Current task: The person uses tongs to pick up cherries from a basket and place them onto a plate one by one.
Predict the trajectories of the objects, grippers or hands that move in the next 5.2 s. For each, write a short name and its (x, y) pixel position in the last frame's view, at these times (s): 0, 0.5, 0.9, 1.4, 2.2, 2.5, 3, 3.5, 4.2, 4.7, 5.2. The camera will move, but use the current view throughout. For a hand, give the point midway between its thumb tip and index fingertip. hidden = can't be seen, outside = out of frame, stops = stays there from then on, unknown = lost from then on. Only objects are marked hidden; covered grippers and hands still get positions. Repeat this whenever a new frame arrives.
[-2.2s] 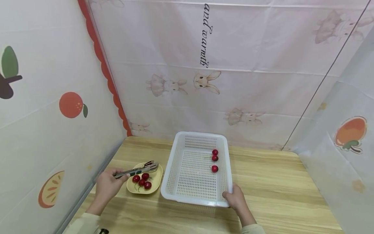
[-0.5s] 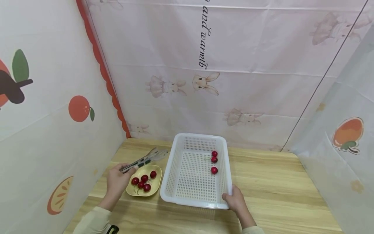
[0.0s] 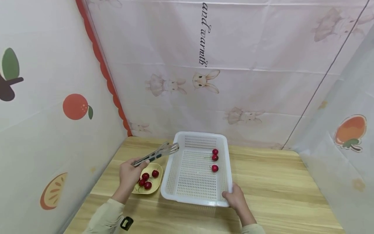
metal tongs with dark green grips: (155, 155) (164, 152) (173, 151) (182, 146) (195, 145) (198, 145) (201, 146) (205, 149) (207, 152) (208, 152) (205, 148)
left hand: (144, 160) (153, 157) (163, 154) (173, 149) (188, 147) (190, 146) (194, 147) (197, 150) (199, 154) (201, 154) (199, 151)

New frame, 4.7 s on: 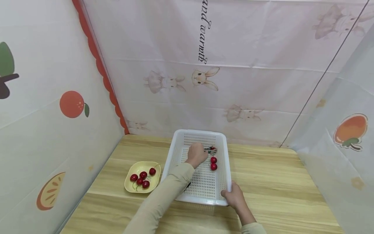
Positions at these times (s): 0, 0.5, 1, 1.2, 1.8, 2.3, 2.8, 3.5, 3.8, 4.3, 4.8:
metal tongs with dark green grips: (207, 150) (204, 146) (199, 149) (197, 151) (191, 157) (183, 159) (176, 157) (163, 156) (156, 158) (144, 161) (132, 166)
red cherry: (213, 150) (210, 146) (206, 147) (205, 151) (203, 156) (196, 156) (190, 154) (180, 150) (175, 150) (164, 151) (150, 155)
left hand: (200, 153) (198, 150) (191, 150) (188, 152) (181, 161) (174, 162) (166, 161) (152, 161) (146, 162) (134, 165) (121, 171)

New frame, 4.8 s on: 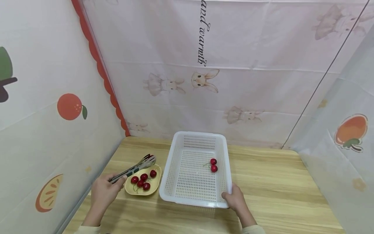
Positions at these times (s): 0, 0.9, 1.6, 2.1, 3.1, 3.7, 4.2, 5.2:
metal tongs with dark green grips: (133, 170) (128, 174) (132, 169) (137, 165) (160, 158) (174, 155) (187, 155) (199, 154)
red cherry: (151, 159) (146, 171) stops
left hand: (122, 176) (119, 180) (122, 177) (126, 171) (147, 164) (163, 159) (174, 157) (189, 156)

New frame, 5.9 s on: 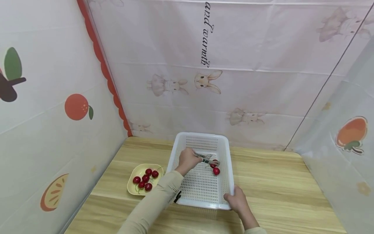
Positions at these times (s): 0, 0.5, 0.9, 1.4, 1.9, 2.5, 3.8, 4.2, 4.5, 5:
metal tongs with dark green grips: (205, 159) (206, 159) (204, 156) (199, 155) (190, 153) (179, 158) (155, 164) (143, 166) (137, 169) (128, 173)
red cherry: (214, 163) (213, 162) (212, 158) (208, 156) (203, 153) (195, 154) (176, 156) (164, 156) (158, 157) (147, 162)
left hand: (196, 160) (195, 159) (194, 156) (189, 156) (182, 155) (169, 159) (143, 169) (133, 170) (126, 173) (117, 178)

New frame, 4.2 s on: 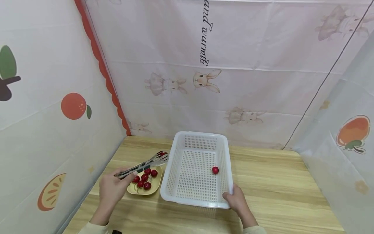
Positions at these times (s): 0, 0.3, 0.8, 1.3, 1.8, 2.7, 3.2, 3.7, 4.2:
metal tongs with dark green grips: (142, 166) (136, 169) (127, 173) (125, 175) (129, 172) (144, 164) (158, 159) (173, 158) (183, 157)
red cherry: (164, 156) (157, 158) (146, 162) (143, 171) stops
left hand: (132, 171) (125, 173) (116, 178) (116, 181) (119, 179) (134, 169) (148, 165) (162, 161) (172, 159)

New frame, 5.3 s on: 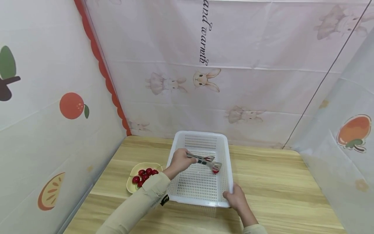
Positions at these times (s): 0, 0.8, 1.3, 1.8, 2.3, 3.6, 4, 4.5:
metal tongs with dark green grips: (202, 160) (204, 160) (203, 156) (197, 159) (187, 163) (152, 162) (139, 167) (133, 175)
red cherry: (215, 170) (213, 166) (210, 158) (207, 160) (202, 162) (173, 153) (162, 156) (154, 162)
left hand: (192, 159) (195, 160) (194, 156) (188, 159) (177, 164) (140, 166) (127, 171) (121, 181)

